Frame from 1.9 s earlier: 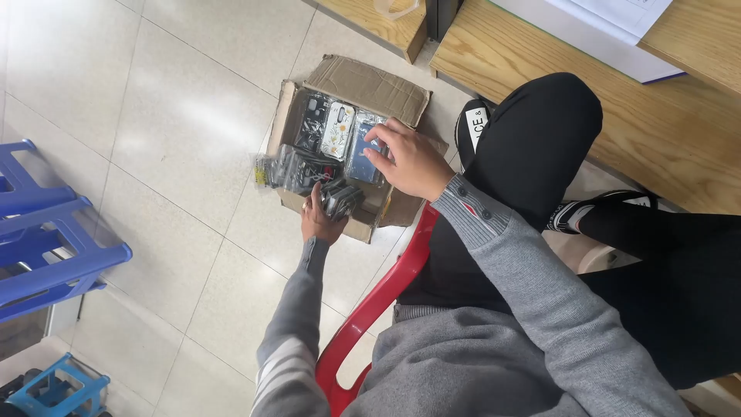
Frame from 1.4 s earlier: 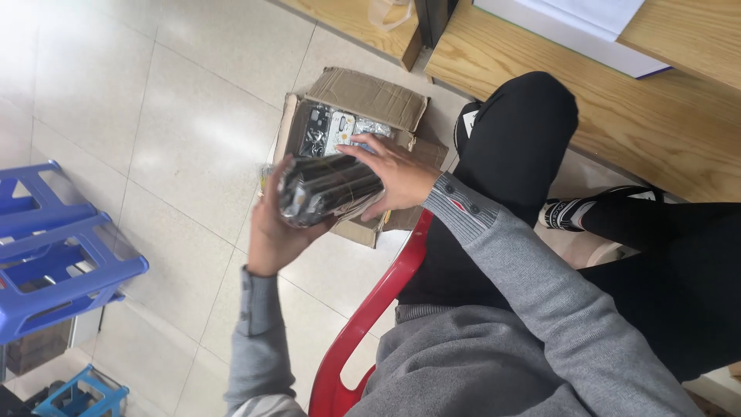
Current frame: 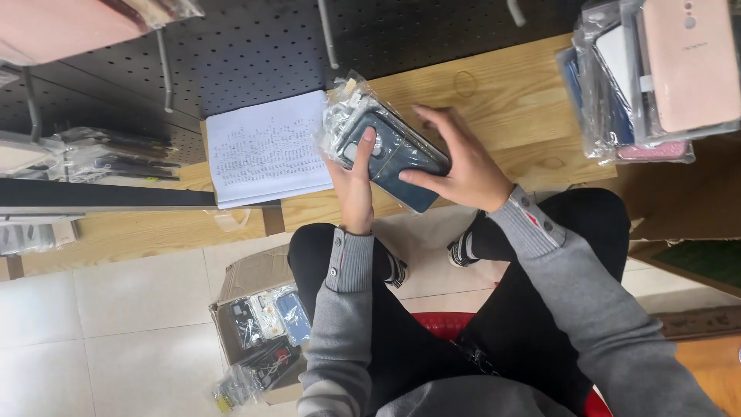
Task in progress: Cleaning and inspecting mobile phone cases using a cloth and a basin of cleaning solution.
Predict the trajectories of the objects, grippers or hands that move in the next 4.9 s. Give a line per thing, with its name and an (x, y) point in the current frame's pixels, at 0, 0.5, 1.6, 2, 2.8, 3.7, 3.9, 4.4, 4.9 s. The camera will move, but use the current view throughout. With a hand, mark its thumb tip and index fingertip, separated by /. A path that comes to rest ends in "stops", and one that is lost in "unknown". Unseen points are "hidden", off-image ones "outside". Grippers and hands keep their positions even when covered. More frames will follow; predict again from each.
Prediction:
stack of plastic-wrapped phone cases: (386, 151) (383, 151) (377, 154) (352, 148) (348, 151) (343, 151) (358, 151) (368, 155) (373, 156)
yellow rubber band: (394, 160) (392, 171) (394, 178) (390, 187) (395, 184) (406, 169) (414, 165) (428, 165) (441, 155)
left hand: (378, 125)/(318, 126) (396, 131)/(321, 122) (370, 125)/(317, 127) (316, 134)/(300, 147) (300, 132)/(318, 123) (285, 133)/(312, 124) (304, 126)/(334, 120) (312, 128)/(337, 122) (312, 128)/(342, 121)
right hand: (403, 176)/(415, 106) (409, 156)/(401, 154) (414, 164)/(430, 164) (408, 179)/(435, 184) (413, 154)/(434, 172) (416, 151)/(433, 175) (424, 153)/(446, 172) (437, 144)/(460, 174) (442, 142)/(468, 178)

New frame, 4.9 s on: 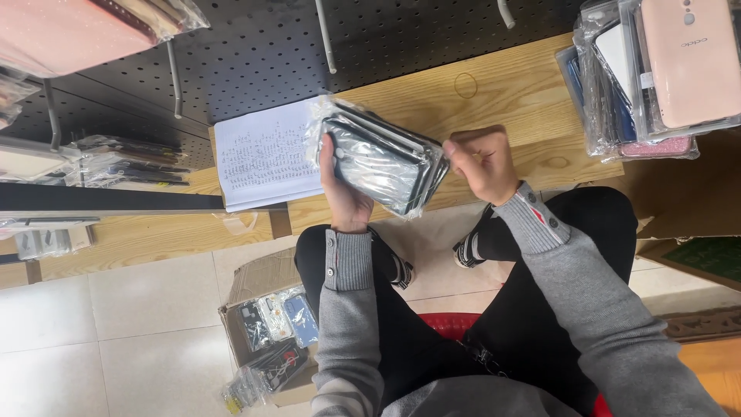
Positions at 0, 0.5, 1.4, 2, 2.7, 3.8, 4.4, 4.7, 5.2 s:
stack of plastic-wrapped phone cases: (377, 159) (341, 158) (389, 149) (377, 119) (381, 127) stops
yellow rubber band: (443, 156) hidden hidden hidden hidden (492, 67) stops
grey cleaning cloth: hidden hidden hidden hidden hidden (554, 239) (583, 250) (557, 253) (534, 262)
left hand: (317, 131)/(347, 124) (265, 137)/(291, 119) (365, 114)/(347, 128) (391, 132)/(353, 112) (333, 147)/(310, 132) (575, 266)/(577, 262) stops
right hand: (444, 144)/(470, 179) (425, 126)/(453, 159) (425, 122)/(423, 105) (381, 136)/(406, 101) (520, 160)/(497, 152) (537, 252)/(543, 249) (603, 279)/(592, 278) (561, 263)/(566, 264) (525, 258)/(535, 263)

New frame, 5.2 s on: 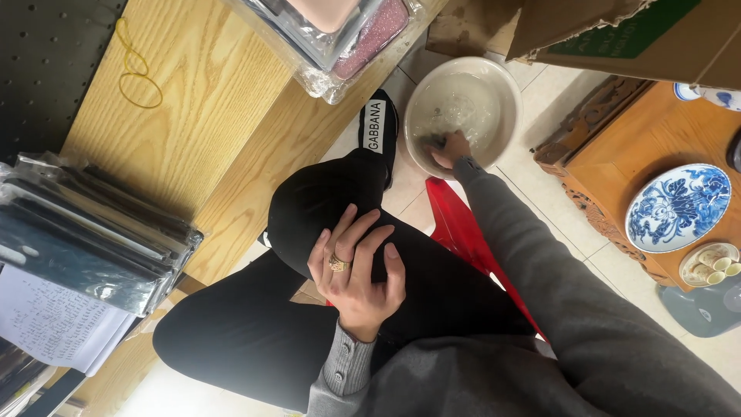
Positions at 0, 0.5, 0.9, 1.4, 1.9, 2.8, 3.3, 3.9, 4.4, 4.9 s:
grey cleaning cloth: (438, 141) (445, 157) (453, 142) (461, 116) (469, 117) (460, 123) (462, 125) (471, 115) (478, 114) (470, 120)
left hand: (388, 244)/(394, 234) (387, 248)/(394, 236) (385, 250)/(392, 239) (381, 256)/(394, 240) (377, 261)/(394, 241) (381, 257)/(394, 241) stops
right hand: (427, 146)/(440, 140) (439, 150)/(440, 148) (448, 145)/(452, 135) (448, 113)/(448, 113) (457, 108)/(460, 123) (464, 106)/(470, 106) (448, 124)/(455, 121) (456, 100)/(463, 105) (470, 105)/(470, 125) (461, 98)/(456, 127)

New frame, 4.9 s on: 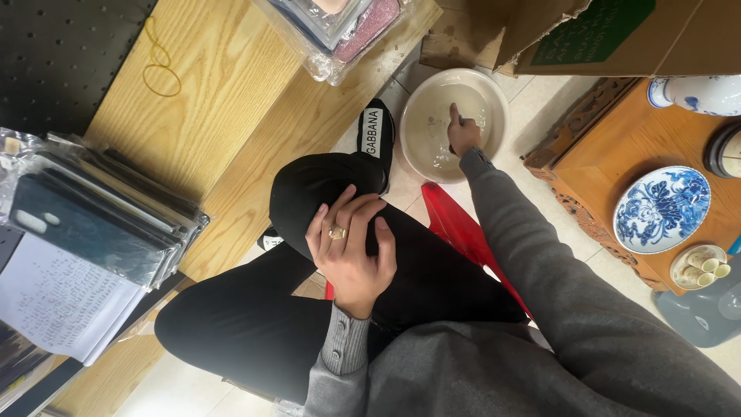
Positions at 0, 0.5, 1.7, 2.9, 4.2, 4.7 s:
grey cleaning cloth: (461, 124) (469, 131) (493, 136) (503, 127) (513, 124) (519, 155)
left hand: (378, 221)/(387, 210) (394, 203)/(393, 192) (457, 163)/(450, 161) (504, 153)/(512, 111) (508, 172)/(543, 86) (505, 146)/(538, 132)
right hand: (453, 103)/(448, 132) (460, 116)/(460, 116) (517, 122)/(505, 114) (508, 122)/(518, 106) (531, 115)/(533, 101) (510, 152)/(498, 124)

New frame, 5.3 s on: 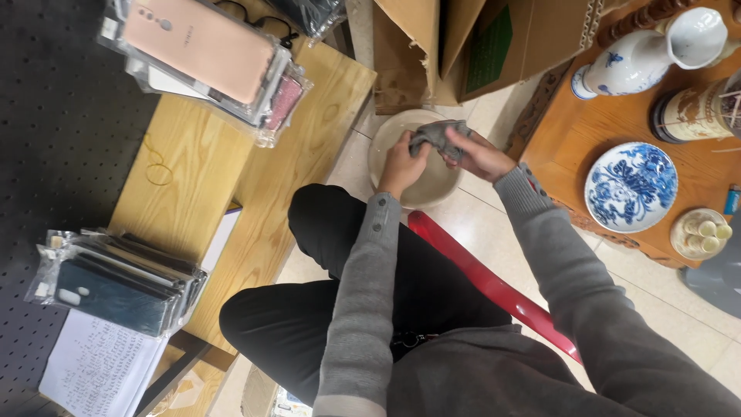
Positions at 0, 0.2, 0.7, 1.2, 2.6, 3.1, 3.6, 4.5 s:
grey cleaning cloth: (440, 138) (438, 141) (424, 140) (428, 146) (422, 149) (427, 158) (427, 153) (443, 162)
left hand: (432, 145)/(422, 140) (429, 117)/(428, 129) (426, 153)/(418, 128) (423, 161)/(423, 135) (416, 156)/(420, 164) (418, 168)/(422, 170) (427, 175)/(423, 167) (435, 143)/(424, 158)
right hand: (447, 130)/(437, 138) (448, 127)/(435, 123) (434, 127)/(435, 113) (430, 144)/(430, 141) (420, 182)/(411, 138) (429, 167)/(413, 136) (426, 168)/(417, 124) (447, 172)/(420, 121)

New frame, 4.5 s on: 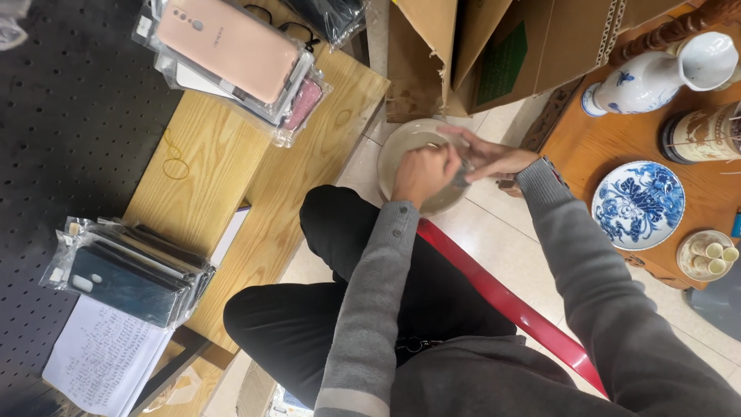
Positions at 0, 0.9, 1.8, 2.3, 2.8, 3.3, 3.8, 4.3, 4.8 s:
grey cleaning cloth: (460, 171) (455, 171) (450, 153) (447, 152) (440, 161) (471, 170) (468, 174) (451, 172) (449, 171)
left hand: (453, 153)/(441, 167) (461, 159)/(446, 173) (449, 156)/(440, 177) (442, 152)/(436, 175) (438, 155)/(434, 178) (464, 160)/(451, 168) (467, 168)/(459, 171) (453, 162)/(442, 179) (441, 155)/(436, 175)
right hand: (464, 181)/(439, 131) (430, 191)/(425, 175) (437, 167)/(447, 147) (435, 165)/(441, 144) (434, 188)/(434, 143) (480, 185)/(449, 168) (460, 197)/(450, 188) (439, 182)/(446, 178) (444, 176)/(450, 176)

